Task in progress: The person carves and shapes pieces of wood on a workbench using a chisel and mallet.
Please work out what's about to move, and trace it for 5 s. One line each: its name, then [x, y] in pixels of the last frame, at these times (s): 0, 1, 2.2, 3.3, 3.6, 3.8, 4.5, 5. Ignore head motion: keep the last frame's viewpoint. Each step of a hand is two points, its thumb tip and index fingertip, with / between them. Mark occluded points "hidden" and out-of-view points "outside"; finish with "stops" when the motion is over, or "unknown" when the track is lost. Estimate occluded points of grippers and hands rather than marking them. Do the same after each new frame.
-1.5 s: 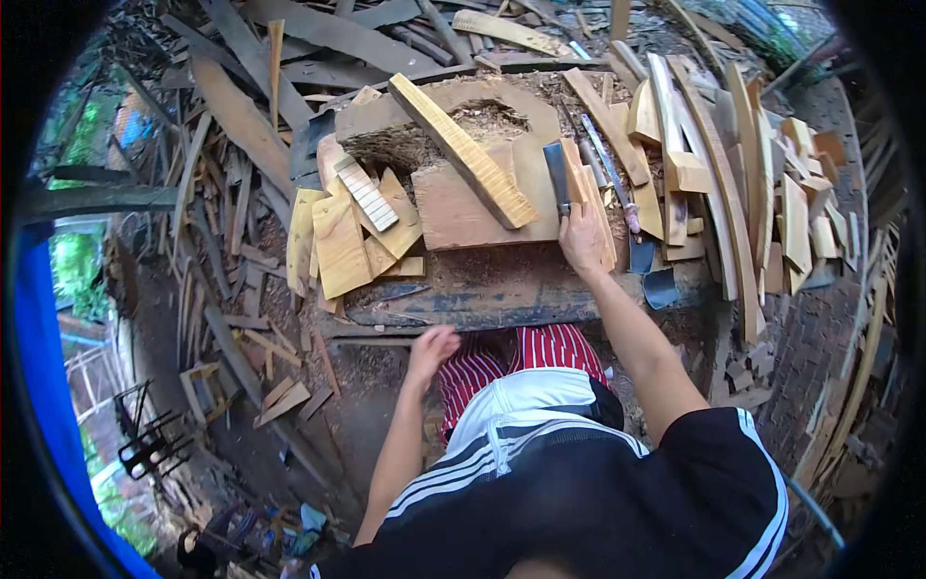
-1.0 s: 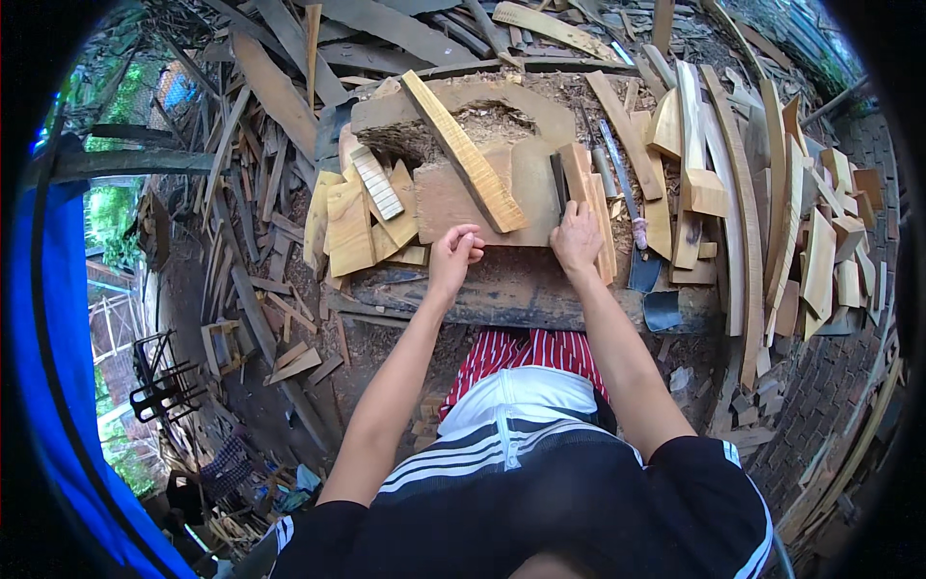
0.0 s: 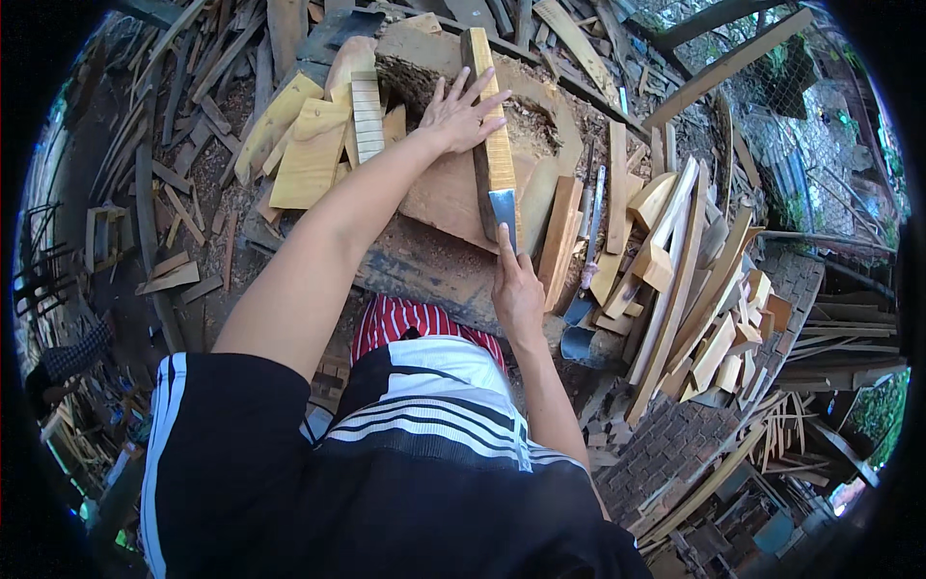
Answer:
wide-bladed chisel: [505, 223] [523, 228] [485, 203] [502, 205] [505, 216] [499, 192] [499, 201] [505, 203]
right hand: [504, 268]/[508, 227] [520, 263]/[534, 222] [491, 240]/[486, 199] [503, 230]/[500, 196] [502, 239]/[501, 201] [503, 220]/[498, 180] [501, 226]/[494, 188] [502, 228]/[512, 188]

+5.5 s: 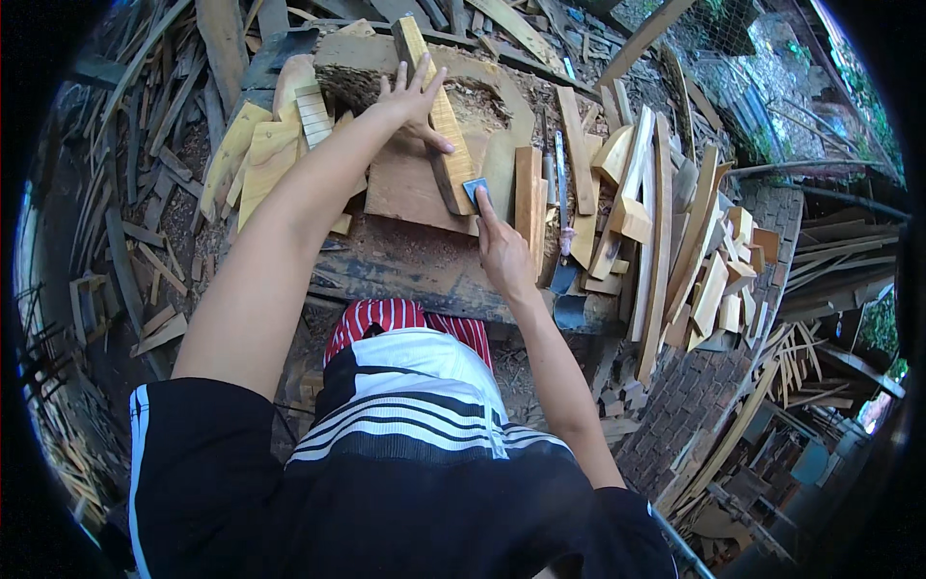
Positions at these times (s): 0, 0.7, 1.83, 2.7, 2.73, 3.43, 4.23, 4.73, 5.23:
long tapered yellow wood piece: [437, 116] [443, 116] [457, 153] [456, 155] [457, 155] [456, 155] [456, 155] [429, 115] [423, 126]
wide-bladed chisel: [479, 200] [494, 239] [561, 274] [478, 145] [480, 137] [465, 140] [469, 184] [531, 234] [541, 224]
left hand: [446, 159]/[446, 72] [410, 112]/[438, 65] [459, 178]/[464, 179] [442, 181]/[450, 94] [442, 181]/[451, 93] unknown
right hand: [484, 229]/[486, 193] [495, 267]/[499, 231] [550, 290]/[574, 266] [471, 171]/[479, 141] [473, 164]/[482, 133] [465, 177]/[477, 131] [469, 209]/[472, 173] [522, 254]/[539, 225] [531, 248]/[551, 217]

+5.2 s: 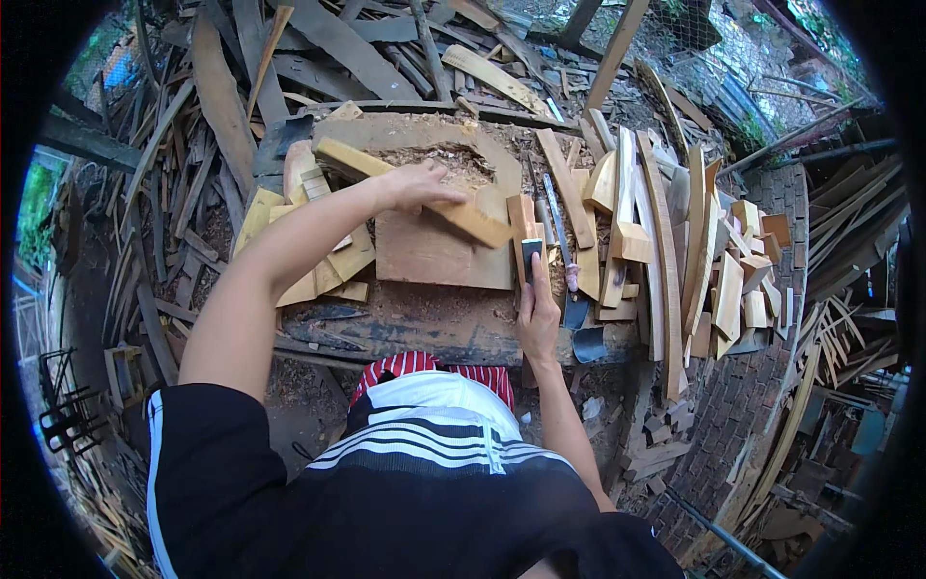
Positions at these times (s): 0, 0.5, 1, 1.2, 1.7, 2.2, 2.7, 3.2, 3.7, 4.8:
long tapered yellow wood piece: [414, 191] [437, 167] [433, 161] [437, 164] [434, 158] [433, 155] [432, 162] [437, 169] [432, 177] [431, 161]
wide-bladed chisel: [532, 262] [486, 247] [458, 216] [469, 227] [456, 205] [443, 188] [457, 215] [467, 250] [477, 242] [475, 235]
left hand: [417, 206]/[466, 199] [425, 148]/[445, 146] [427, 145]/[426, 144] [430, 143]/[434, 143] [427, 143]/[434, 144] [429, 145]/[434, 146] [426, 146]/[426, 147] [424, 141]/[430, 145] [409, 143]/[420, 138] [427, 148]/[403, 123]
right hand: [528, 286]/[539, 253] [491, 274]/[490, 240] [475, 248]/[460, 209] [485, 254]/[466, 216] [477, 241]/[460, 205] [467, 215]/[444, 186] [478, 237]/[452, 205] [482, 272]/[465, 241] [479, 271]/[481, 230] [476, 259]/[495, 216]

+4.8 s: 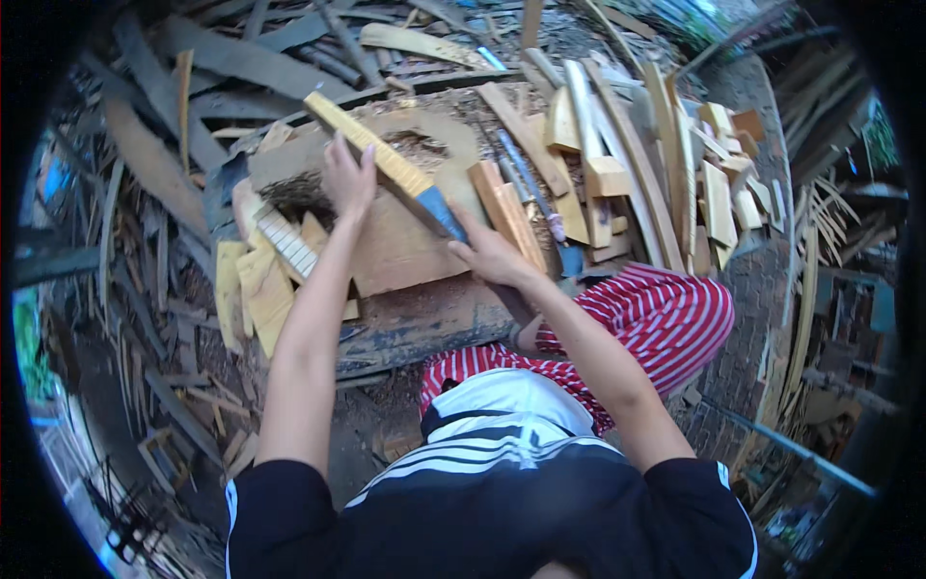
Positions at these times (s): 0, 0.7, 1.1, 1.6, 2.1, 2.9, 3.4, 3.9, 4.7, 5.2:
wide-bladed chisel: [447, 220] [472, 237] [460, 222] [440, 213] [420, 193] [409, 184] [429, 202] [424, 198] [408, 194] [471, 227]
left hand: [371, 146]/[338, 127] [367, 138]/[366, 115] [367, 141]/[364, 113] unknown
right hand: [456, 244]/[462, 195] [502, 281]/[486, 243] [489, 264]/[473, 229] [474, 257]/[457, 221] [460, 235]/[439, 202] [455, 223]/[428, 192] [464, 238]/[442, 205] [458, 233]/[438, 201] [450, 225]/[426, 198] [503, 269]/[486, 235]

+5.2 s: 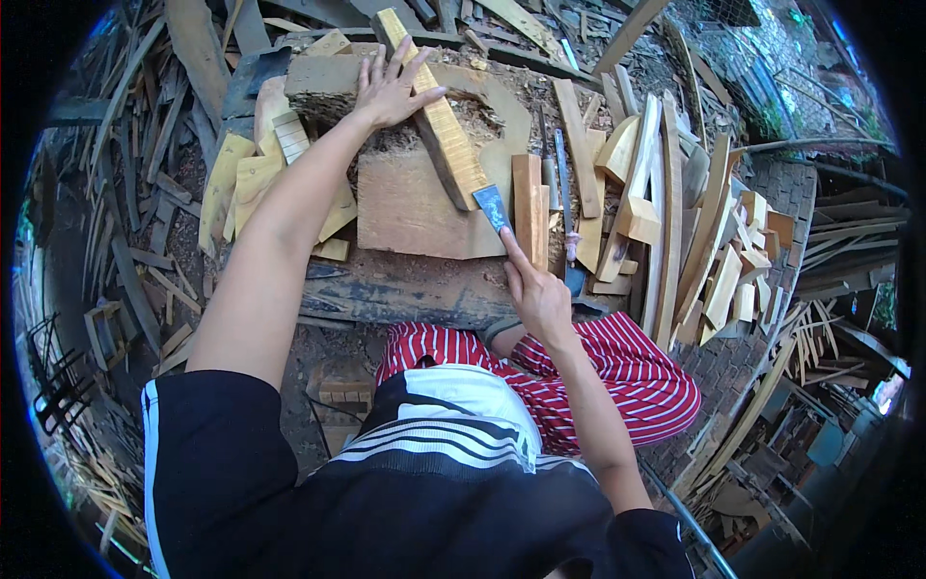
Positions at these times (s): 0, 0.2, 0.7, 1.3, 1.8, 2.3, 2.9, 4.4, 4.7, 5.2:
long tapered yellow wood piece: [434, 108] [436, 108] [432, 108] [427, 108] [428, 109] hidden hidden [434, 104] [468, 125] [422, 118]
wide-bladed chisel: [498, 217] [498, 220] [486, 188] [473, 177] [472, 181] [476, 181] [460, 123] [536, 210] [586, 206] [520, 214]
right hand: [512, 271]/[510, 231] [506, 268]/[507, 230] [499, 247]/[499, 207] [491, 234]/[489, 193] [489, 226]/[485, 188] [488, 229]/[485, 190] [475, 176]/[473, 137] [532, 259]/[547, 221] [570, 256]/[592, 225] [518, 266]/[536, 227]

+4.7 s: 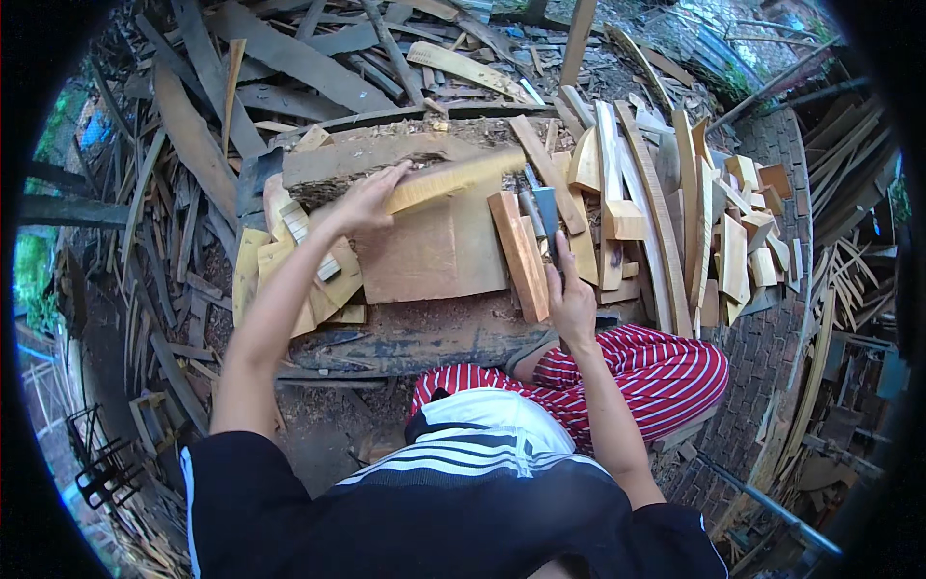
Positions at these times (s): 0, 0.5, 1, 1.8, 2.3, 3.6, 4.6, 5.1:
long tapered yellow wood piece: [434, 182] [397, 187] [405, 187] [397, 203] [396, 201] hidden [396, 199] [396, 201]
wide-bladed chisel: [550, 220] [494, 245] [435, 263] [446, 275] [436, 233] [391, 128] [390, 157] [395, 176]
left hand: [389, 215]/[407, 161] [379, 174]/[414, 176] [402, 151]/[395, 122] [389, 129]/[354, 108] [376, 162]/[354, 144] unknown
right hand: [550, 269]/[562, 235] [505, 291]/[511, 252] [462, 304]/[449, 269] [476, 316]/[462, 278] [455, 281]/[449, 242] [400, 170]/[398, 144] [401, 187]/[400, 168] [410, 202]/[406, 179]

